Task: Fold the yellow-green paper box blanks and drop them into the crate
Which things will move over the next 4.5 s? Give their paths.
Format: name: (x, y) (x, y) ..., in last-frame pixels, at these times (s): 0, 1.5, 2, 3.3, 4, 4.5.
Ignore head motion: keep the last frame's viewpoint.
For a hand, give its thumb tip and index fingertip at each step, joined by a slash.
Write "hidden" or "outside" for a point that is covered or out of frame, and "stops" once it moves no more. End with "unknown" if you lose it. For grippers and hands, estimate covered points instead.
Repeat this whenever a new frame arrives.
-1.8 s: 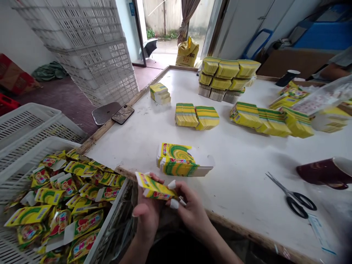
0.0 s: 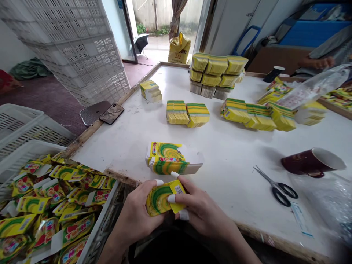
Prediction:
yellow-green paper box blank: (164, 198) (62, 188) stops
yellow-green paper box blank: (170, 153) (135, 194) (158, 189) (167, 205) (168, 199) hidden
left hand: (166, 210)/(163, 185) (116, 211)/(137, 180) (152, 196)/(151, 185) (171, 212)/(164, 186) (169, 213)/(165, 190) (88, 203)/(122, 177)
right hand: (176, 209)/(168, 201) (161, 212)/(157, 188) (171, 198)/(169, 193) (173, 209)/(160, 188) (174, 213)/(172, 196) (187, 160)/(182, 149)

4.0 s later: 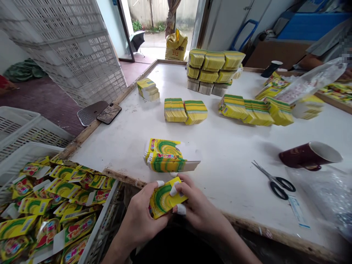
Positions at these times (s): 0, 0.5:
left hand: (169, 210)/(164, 187) (86, 203)/(121, 175)
right hand: (173, 210)/(171, 193) (185, 158)/(180, 147)

